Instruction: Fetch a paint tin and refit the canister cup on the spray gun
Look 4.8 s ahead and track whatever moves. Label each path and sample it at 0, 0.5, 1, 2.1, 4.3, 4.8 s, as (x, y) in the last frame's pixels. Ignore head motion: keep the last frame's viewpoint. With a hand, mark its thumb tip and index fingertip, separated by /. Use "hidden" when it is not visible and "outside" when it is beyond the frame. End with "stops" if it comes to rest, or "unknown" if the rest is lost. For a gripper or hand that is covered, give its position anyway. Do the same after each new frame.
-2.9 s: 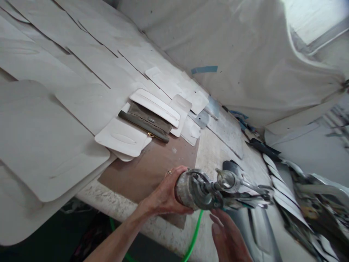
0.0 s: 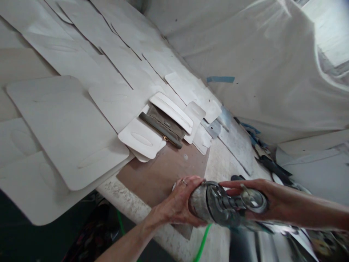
metal spray gun with canister cup: (229, 204) (224, 201) (233, 204) (236, 205) (228, 194) (231, 195)
left hand: (207, 231)/(205, 181) (206, 229)/(204, 178) (209, 229)/(206, 181) (211, 230)/(204, 181) (219, 225)/(200, 177) (246, 230)/(220, 175)

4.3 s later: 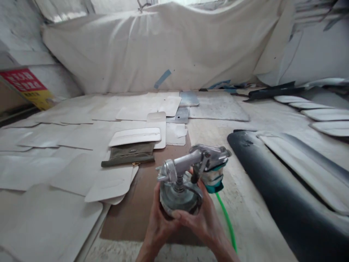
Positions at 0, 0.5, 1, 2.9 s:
metal spray gun with canister cup: (185, 178) (185, 178) (182, 179) (192, 175)
left hand: (185, 220)/(164, 181) (191, 210)/(171, 167) (189, 217)/(172, 168) (199, 192)/(191, 174)
right hand: (174, 210)/(188, 171) (180, 212)/(191, 176) (180, 214)/(193, 180) (201, 211)/(202, 193)

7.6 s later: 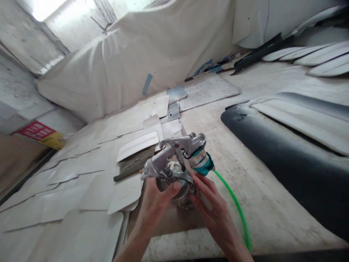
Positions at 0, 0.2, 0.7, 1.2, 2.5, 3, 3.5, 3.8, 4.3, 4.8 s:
metal spray gun with canister cup: (176, 169) (180, 168) (180, 167) (177, 168) (172, 174) (171, 176) (175, 167) (178, 168) (178, 163) (177, 163)
left hand: (179, 180)/(172, 167) (189, 175)/(180, 170) (189, 183)/(165, 166) (185, 185)/(160, 168) (179, 193)/(156, 174) (174, 202)/(162, 179) (177, 196)/(178, 174) (179, 191)/(182, 173) (181, 193)/(186, 176) (178, 193)/(184, 176)
right hand: (193, 194)/(190, 177) (198, 193)/(195, 177) (203, 190)/(197, 177) (195, 196)/(194, 180) (183, 186)/(180, 180) (186, 188)/(178, 177) (189, 185)/(180, 178) (196, 188)/(192, 179) (195, 191)/(197, 179) (196, 189)/(195, 184)

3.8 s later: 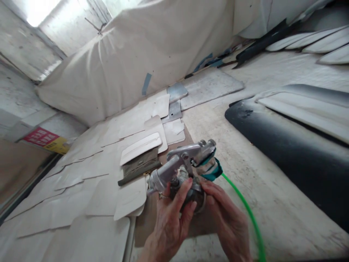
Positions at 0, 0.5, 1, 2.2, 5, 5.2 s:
metal spray gun with canister cup: (184, 175) (185, 169) (184, 169) (186, 172) (151, 192) (150, 197)
left hand: (187, 200)/(190, 181) (189, 202)/(194, 184) (186, 200)/(192, 184) (188, 202)/(193, 189) (147, 189)/(156, 183) (147, 190)/(155, 184)
right hand: (205, 197)/(201, 188) (205, 199)/(206, 187) (206, 197)/(204, 192) (207, 211)/(207, 196) unknown

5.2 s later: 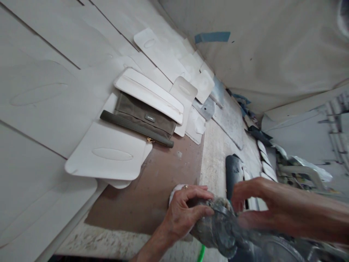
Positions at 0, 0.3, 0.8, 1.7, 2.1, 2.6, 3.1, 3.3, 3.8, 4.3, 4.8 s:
metal spray gun with canister cup: (234, 234) (221, 226) (221, 225) (251, 243) (247, 229) (242, 214) (265, 238) (253, 221) (247, 221) (249, 221) (251, 221)
left hand: (219, 213)/(215, 200) (216, 209)/(209, 195) (214, 209)/(210, 197) (224, 211)/(221, 203) (239, 221)/(225, 202) (236, 222)/(221, 213) unknown
right hand: (244, 221)/(241, 211) (226, 217)/(224, 217) (227, 220)/(227, 221) (298, 195)/(273, 185) outside/(247, 253) (232, 247)/(254, 248) outside/(268, 251) (245, 253)/(269, 239) (247, 257)/(263, 240) (252, 261)/(265, 260) (248, 255)/(256, 257)

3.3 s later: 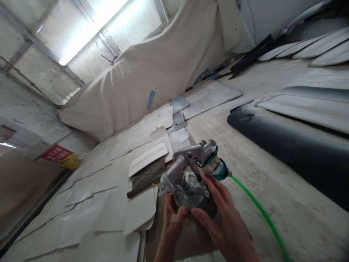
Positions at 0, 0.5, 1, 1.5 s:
left hand: (183, 207)/(179, 183) (181, 201)/(175, 183) stops
right hand: (197, 206)/(204, 178) (203, 208)/(211, 182) (224, 208)/(222, 197) (218, 205)/(214, 201)

